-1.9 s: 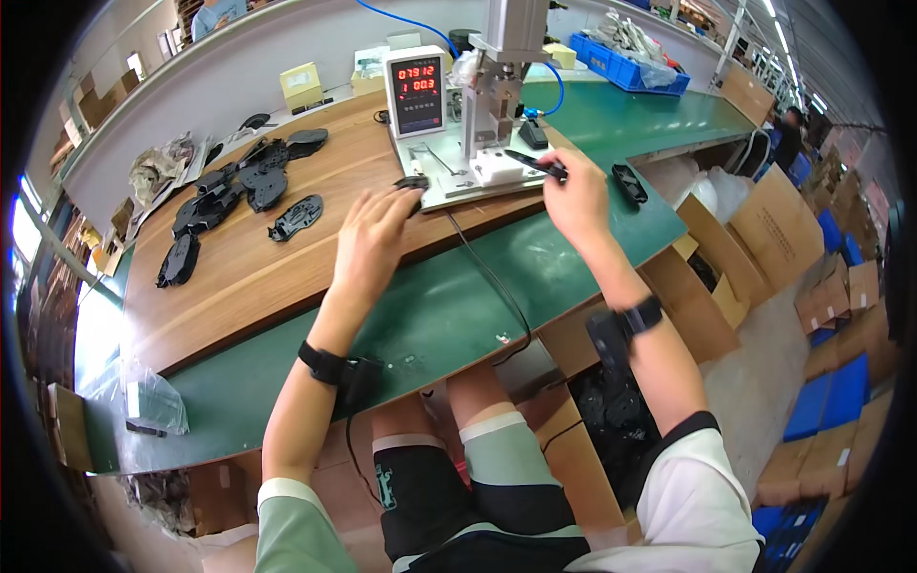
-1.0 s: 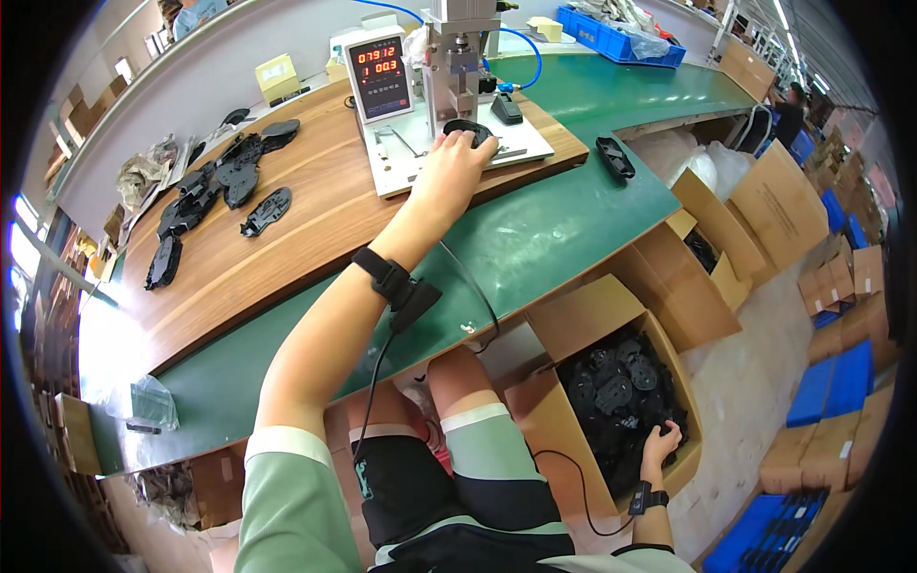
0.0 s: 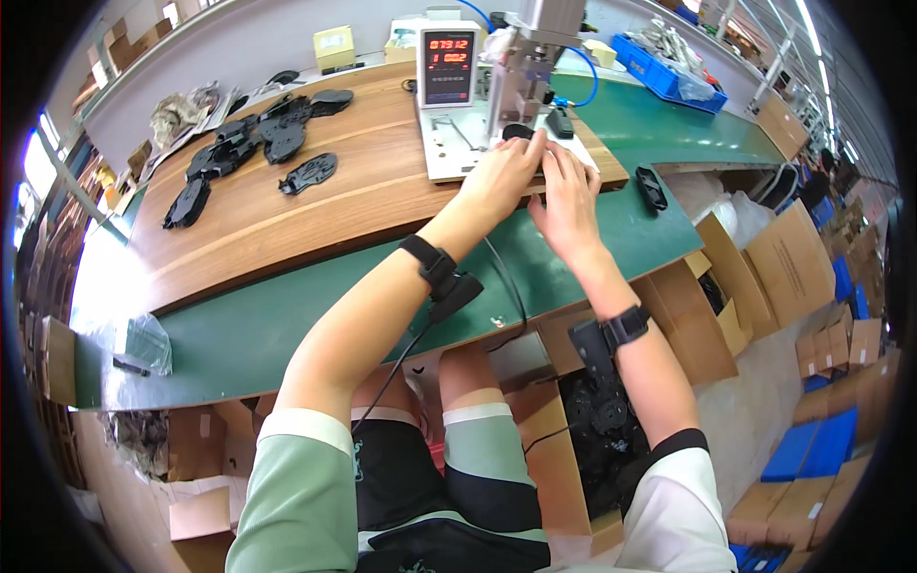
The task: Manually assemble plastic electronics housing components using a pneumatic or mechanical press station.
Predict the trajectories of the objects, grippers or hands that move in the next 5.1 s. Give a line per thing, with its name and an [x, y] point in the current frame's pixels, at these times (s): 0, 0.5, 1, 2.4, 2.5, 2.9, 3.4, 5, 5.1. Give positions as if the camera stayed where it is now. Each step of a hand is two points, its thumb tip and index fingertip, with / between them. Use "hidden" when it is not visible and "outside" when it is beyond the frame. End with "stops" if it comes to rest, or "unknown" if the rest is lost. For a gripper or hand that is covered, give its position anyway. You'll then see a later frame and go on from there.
black plastic mouse base plate: [519, 136] [525, 149] [531, 150] [635, 341] [648, 401] [639, 485] hidden hidden hidden
black plastic mouse base plate: [308, 173] [308, 173] [378, 184] [527, 144] [537, 145] [527, 139] [535, 154] [518, 146] [516, 147]
black plastic mouse base plate: [284, 142] [284, 142] [284, 142] [284, 142] [284, 142] hidden hidden [345, 171] [349, 176]
left hand: [533, 167]/[539, 137] [331, 180]/[311, 153] [419, 225]/[396, 186] [511, 168]/[535, 152] [520, 172]/[544, 156] [497, 150]/[515, 133] [490, 143]/[524, 127] [338, 127]/[335, 121] [346, 140]/[343, 132]
right hand: [539, 194]/[540, 149] [538, 171]/[534, 153] [544, 171]/[539, 154] [632, 359]/[642, 343] [645, 407]/[655, 394] [639, 477]/[644, 479] [597, 447]/[625, 433] [537, 175]/[525, 151] [533, 173]/[521, 150]

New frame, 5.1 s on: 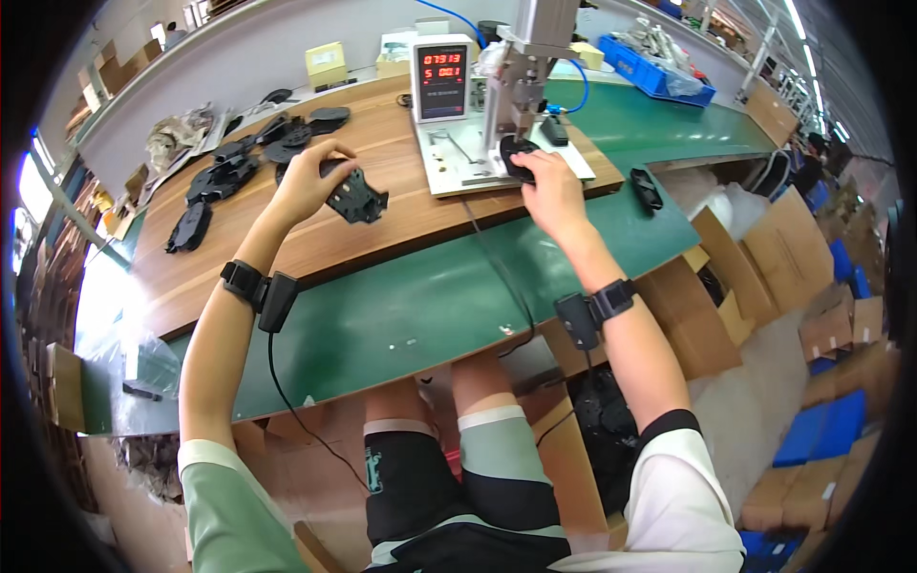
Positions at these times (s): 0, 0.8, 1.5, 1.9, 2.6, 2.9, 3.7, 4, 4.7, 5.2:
black plastic mouse base plate: [517, 158] [620, 262] [665, 460] hidden hidden hidden hidden hidden hidden hidden
black plastic mouse base plate: [354, 193] [425, 213] [529, 151] [524, 155] [525, 161] [518, 160] [525, 158] [536, 155] [673, 447] [665, 466]
black plastic mouse base plate: hidden [297, 175] [297, 175] [297, 175] [297, 175] [295, 180] [317, 204] [333, 196] [516, 164] [533, 151]
left hand: [348, 157]/[345, 149] [407, 242]/[440, 206] [524, 179]/[543, 161] [526, 183]/[556, 148] [477, 176]/[487, 127] [332, 202]/[319, 182] [347, 216]/[341, 193] [359, 205]/[354, 188] [497, 194]/[530, 170] [528, 177]/[551, 159]
right hand: [534, 182]/[522, 159] [622, 274]/[620, 248] [660, 461]/[669, 447] [635, 393]/[649, 371] [551, 182]/[540, 161] [548, 181]/[538, 163] [550, 179]/[537, 160] [559, 173]/[549, 155] [667, 450]/[676, 438] [660, 466]/[671, 459]

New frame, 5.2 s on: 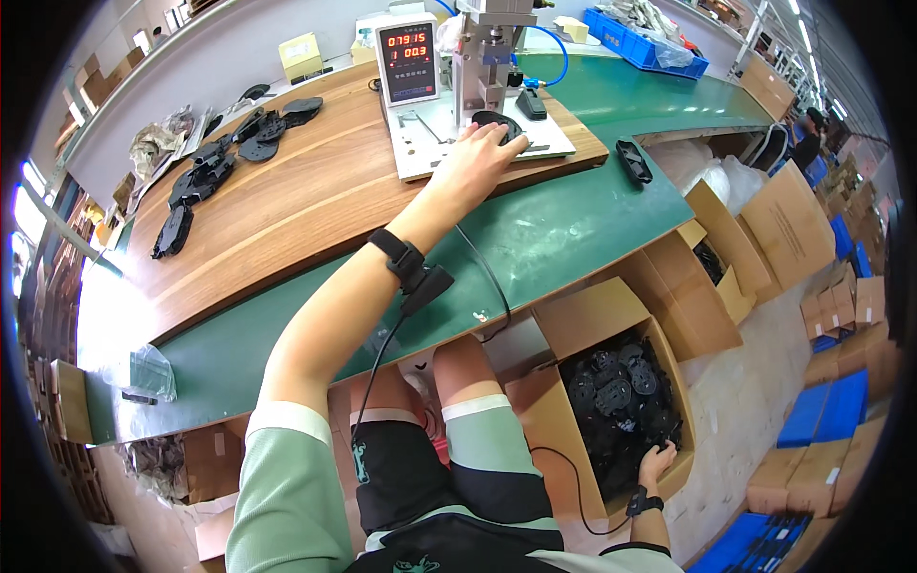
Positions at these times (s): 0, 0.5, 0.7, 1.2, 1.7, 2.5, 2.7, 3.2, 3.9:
black plastic mouse base plate: [496, 127] [487, 129] [512, 135] [497, 139] [481, 139] [487, 137] [502, 131] [658, 360] hidden
black plastic mouse base plate: [172, 231] [172, 231] [172, 231] [172, 231] [172, 231] [321, 233] [425, 156] [496, 128] [496, 130]
left hand: [498, 155]/[521, 135] [490, 163]/[503, 136] [507, 163]/[520, 125] [418, 160]/[417, 121] [184, 239]/[164, 241] [308, 254]/[322, 218] [396, 189]/[423, 155] [488, 161]/[501, 137] [487, 159]/[500, 144]
right hand: [657, 447]/[668, 440] [626, 355]/[640, 326] [560, 211]/[564, 157] [533, 156]/[521, 139] [519, 155]/[507, 138] [515, 149]/[503, 139] [528, 143]/[514, 127] [656, 371]/[663, 354] [636, 415]/[655, 394]

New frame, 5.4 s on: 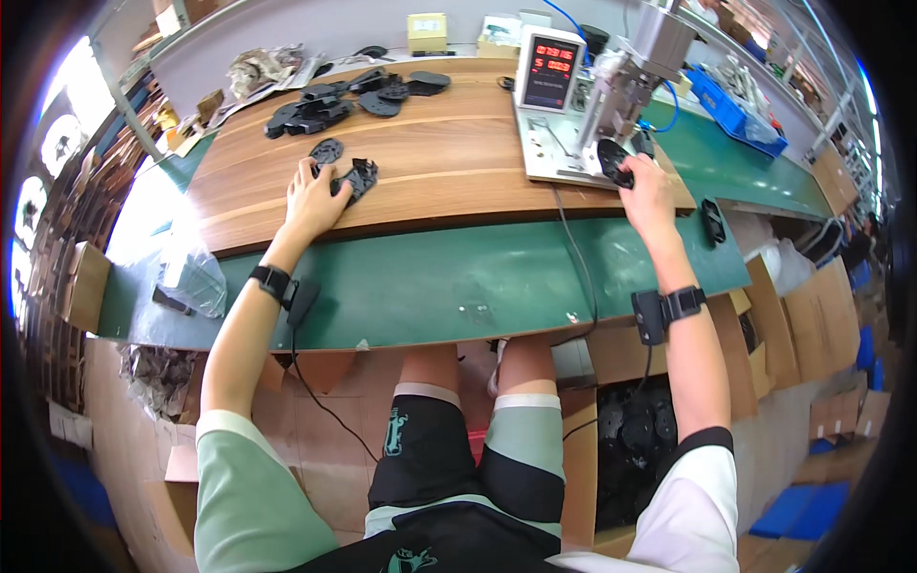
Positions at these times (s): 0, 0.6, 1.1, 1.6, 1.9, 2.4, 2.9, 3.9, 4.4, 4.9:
black plastic mouse base plate: [615, 162] [609, 161] [610, 162] [614, 163] [615, 165] [612, 164] [613, 162] [649, 271] [699, 391] [690, 399]
black plastic mouse base plate: [355, 180] [441, 187] [477, 204] [480, 182] [483, 184] [486, 179] [478, 173] [496, 176] [622, 169] [622, 160]
left hand: [346, 185]/[331, 170] [451, 213]/[438, 174] [453, 229]/[478, 204] [464, 213]/[485, 192] [477, 220]/[494, 198] [474, 209]/[494, 178] [468, 192]/[483, 163] [473, 200]/[492, 173] [580, 178]/[613, 170] [600, 171]/[615, 163]
right hand: [626, 182]/[625, 169] [622, 183]/[620, 169] [622, 183]/[618, 165] [628, 190]/[618, 168] [631, 190]/[620, 169] [629, 188]/[619, 169] [626, 187]/[618, 167] [655, 302]/[658, 269] [687, 421]/[705, 392] [673, 417]/[698, 402]

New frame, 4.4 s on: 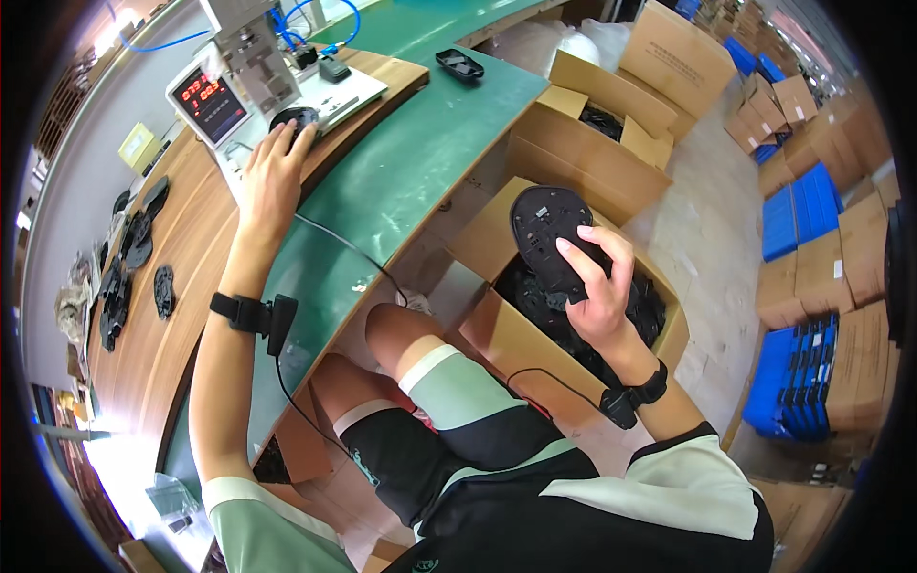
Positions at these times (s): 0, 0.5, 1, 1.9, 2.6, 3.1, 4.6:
black plastic mouse base plate: [556, 239] [551, 257] [542, 277] [438, 347] [416, 383] [429, 381] hidden
left hand: [288, 159]/[308, 123] [306, 131]/[315, 111] [308, 139]/[315, 107] [385, 326]/[382, 296] [375, 368]/[374, 359] [313, 372]/[325, 379] [191, 295]/[179, 275]
right hand: [576, 273]/[559, 240] [552, 284]/[556, 258] [550, 301]/[545, 276] [480, 372]/[444, 343] [460, 398]/[416, 387] [470, 395]/[428, 386] [346, 145]/[316, 114]

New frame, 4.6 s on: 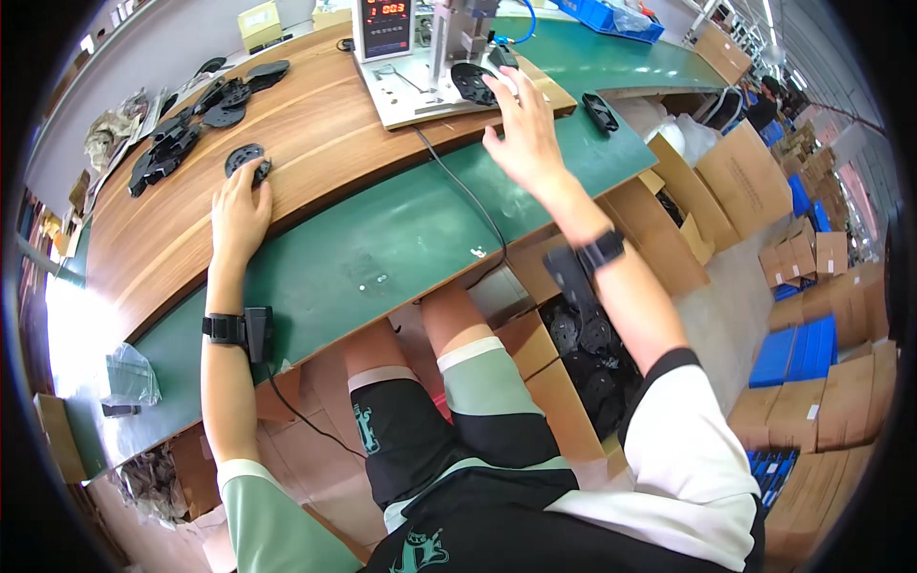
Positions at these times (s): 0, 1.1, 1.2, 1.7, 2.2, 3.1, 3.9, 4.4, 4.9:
black plastic mouse base plate: [248, 163] [271, 169] [269, 169] [272, 168] [271, 168] [273, 168] [279, 170] [280, 170] [275, 160]
left hand: [265, 182]/[261, 158] [278, 191]/[266, 156] [279, 190]/[268, 160] [281, 185]/[271, 163] [280, 186]/[272, 165] [282, 187]/[274, 167] [287, 193]/[282, 171] [288, 194]/[283, 171] [275, 179]/[271, 157]
right hand: [501, 128]/[493, 89] [488, 98]/[474, 86] [487, 101]/[476, 85] [488, 100]/[475, 86] [489, 98]/[476, 85] [490, 99]/[476, 84] [499, 104]/[484, 85] stops

